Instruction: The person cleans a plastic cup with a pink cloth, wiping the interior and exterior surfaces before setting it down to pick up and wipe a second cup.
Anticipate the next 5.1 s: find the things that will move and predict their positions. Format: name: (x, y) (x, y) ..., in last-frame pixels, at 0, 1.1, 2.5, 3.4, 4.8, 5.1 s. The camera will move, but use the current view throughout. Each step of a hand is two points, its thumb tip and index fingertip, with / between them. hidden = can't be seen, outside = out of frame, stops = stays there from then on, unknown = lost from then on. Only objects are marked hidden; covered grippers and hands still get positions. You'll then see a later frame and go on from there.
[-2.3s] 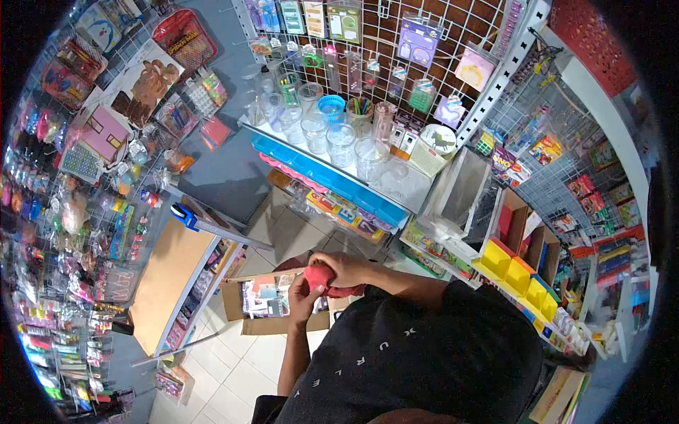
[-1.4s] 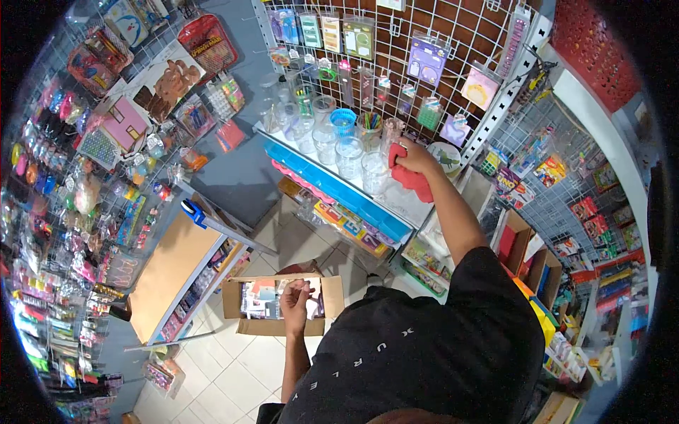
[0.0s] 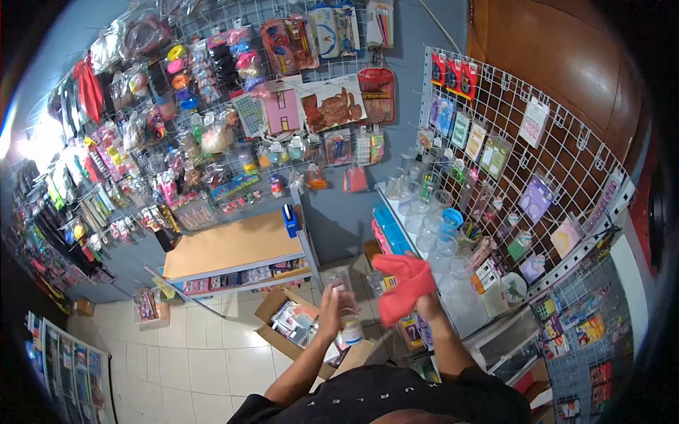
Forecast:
pink cloth: (404, 286) (356, 322) (324, 346) (311, 368) (378, 358) (383, 356)
tall clear plastic cup: (343, 302) (336, 286) (307, 313) (278, 323) (356, 323) (360, 320)
left hand: (335, 290)/(340, 281) (328, 292)/(342, 280) (297, 326)/(304, 301) (274, 337)/(275, 307) (349, 340)/(347, 305) (353, 336)/(347, 301)
right hand: (407, 285)/(401, 257) (357, 345)/(354, 307) (317, 344)/(321, 304) (316, 340)/(311, 334) (385, 339)/(381, 329) (390, 338)/(387, 325)

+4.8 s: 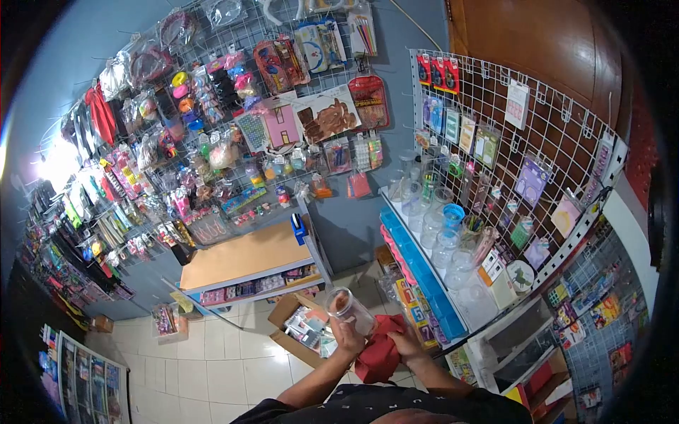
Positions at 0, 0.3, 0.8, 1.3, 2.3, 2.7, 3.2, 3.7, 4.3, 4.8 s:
pink cloth: (380, 350) (382, 347) (396, 320) (401, 317) (394, 316) (416, 305) (394, 325) (403, 323) (390, 332) (392, 322)
tall clear plastic cup: (350, 311) (353, 306) (386, 302) (387, 305) (380, 302) (358, 305) (383, 299) (368, 295) (387, 301) (376, 296)
left hand: (342, 325)/(342, 295) (345, 320)/(341, 290) (390, 307)/(383, 287) (383, 314)/(384, 297) (375, 306)/(384, 297) (344, 300)/(357, 291) (381, 307)/(383, 288) (352, 301)/(368, 290) (377, 304)/(385, 301) (359, 297)/(380, 295)
right hand: (385, 331)/(382, 321) (389, 328)/(385, 316) (395, 311)/(394, 291) (403, 309)/(407, 294) (398, 312)/(402, 293) (421, 298)/(416, 283) (390, 317)/(393, 300) (402, 317)/(403, 301) (384, 331)/(392, 300) (392, 313)/(399, 301)

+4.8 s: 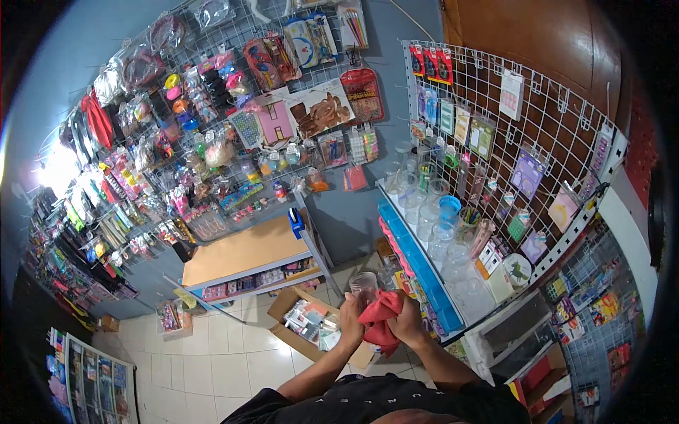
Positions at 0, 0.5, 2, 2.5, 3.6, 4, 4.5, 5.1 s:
pink cloth: (381, 317) (400, 306) (384, 326) (367, 320) (344, 328) (354, 327) (336, 328) (348, 310)
tall clear plastic cup: (365, 291) (343, 291) (366, 287) (355, 279) (326, 282) (323, 285) (334, 292) (299, 287)
left hand: (348, 293)/(370, 290) (322, 282)/(344, 279) (346, 285)/(371, 278) (339, 286)/(354, 280) (328, 297)/(332, 279) (315, 291)/(320, 281) (336, 303)/(334, 282) (286, 291)/(296, 281)
right hand: (382, 308)/(388, 296) (397, 307)/(399, 289) (375, 315)/(379, 298) (375, 316)/(388, 289) (348, 315)/(353, 296) (359, 316)/(363, 296) (335, 314)/(335, 295) (353, 299)/(354, 281)

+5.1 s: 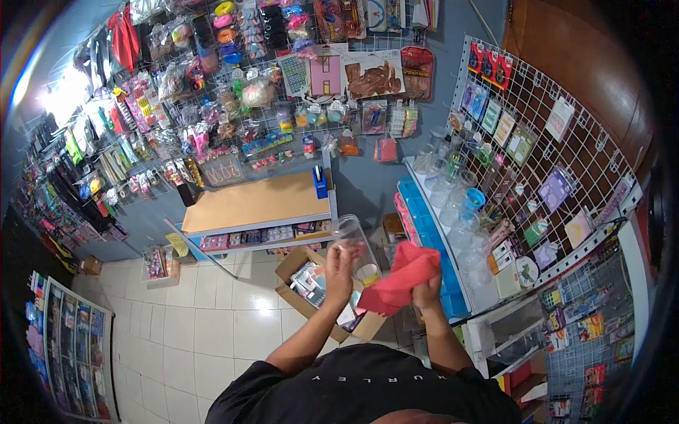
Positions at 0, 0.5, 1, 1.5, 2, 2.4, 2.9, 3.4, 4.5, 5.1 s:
pink cloth: (403, 279) (382, 291) (383, 286) (402, 269) (412, 271) (419, 272) (385, 286) (410, 274) (379, 291) (390, 290)
tall clear plastic cup: (355, 248) (379, 253) (370, 251) (392, 271) (386, 289) (357, 252) (371, 248) (350, 249) (383, 254) (371, 248)
left hand: (342, 250)/(349, 241) (358, 262)/(379, 249) (363, 261)/(368, 249) (393, 280)/(393, 259) (382, 277)/(394, 270) (344, 250)/(358, 237) (373, 267)/(373, 250) (328, 243)/(351, 233) (362, 261)/(379, 254) (363, 262)/(372, 252)
right hand: (412, 267)/(411, 249) (385, 279)/(385, 264) (385, 278)/(392, 265) (403, 267)/(410, 247) (413, 262)/(417, 252) (441, 262)/(427, 241) (388, 276)/(394, 264) (412, 271)/(415, 246) (377, 286)/(394, 257) (394, 277)/(400, 267)

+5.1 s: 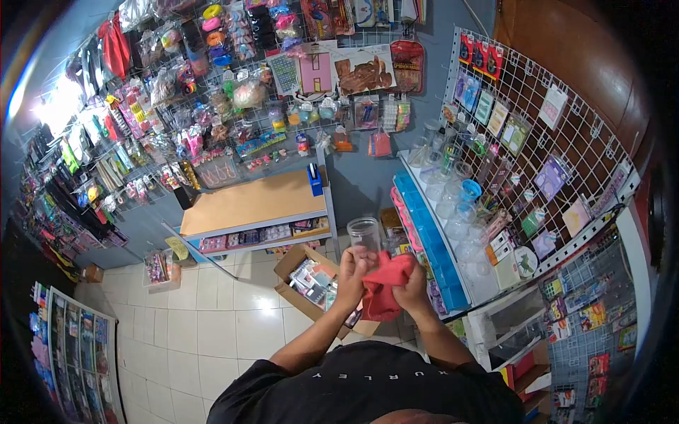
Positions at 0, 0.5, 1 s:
right hand: (389, 271)/(395, 261) (377, 278)/(386, 252) (384, 270)/(396, 258)

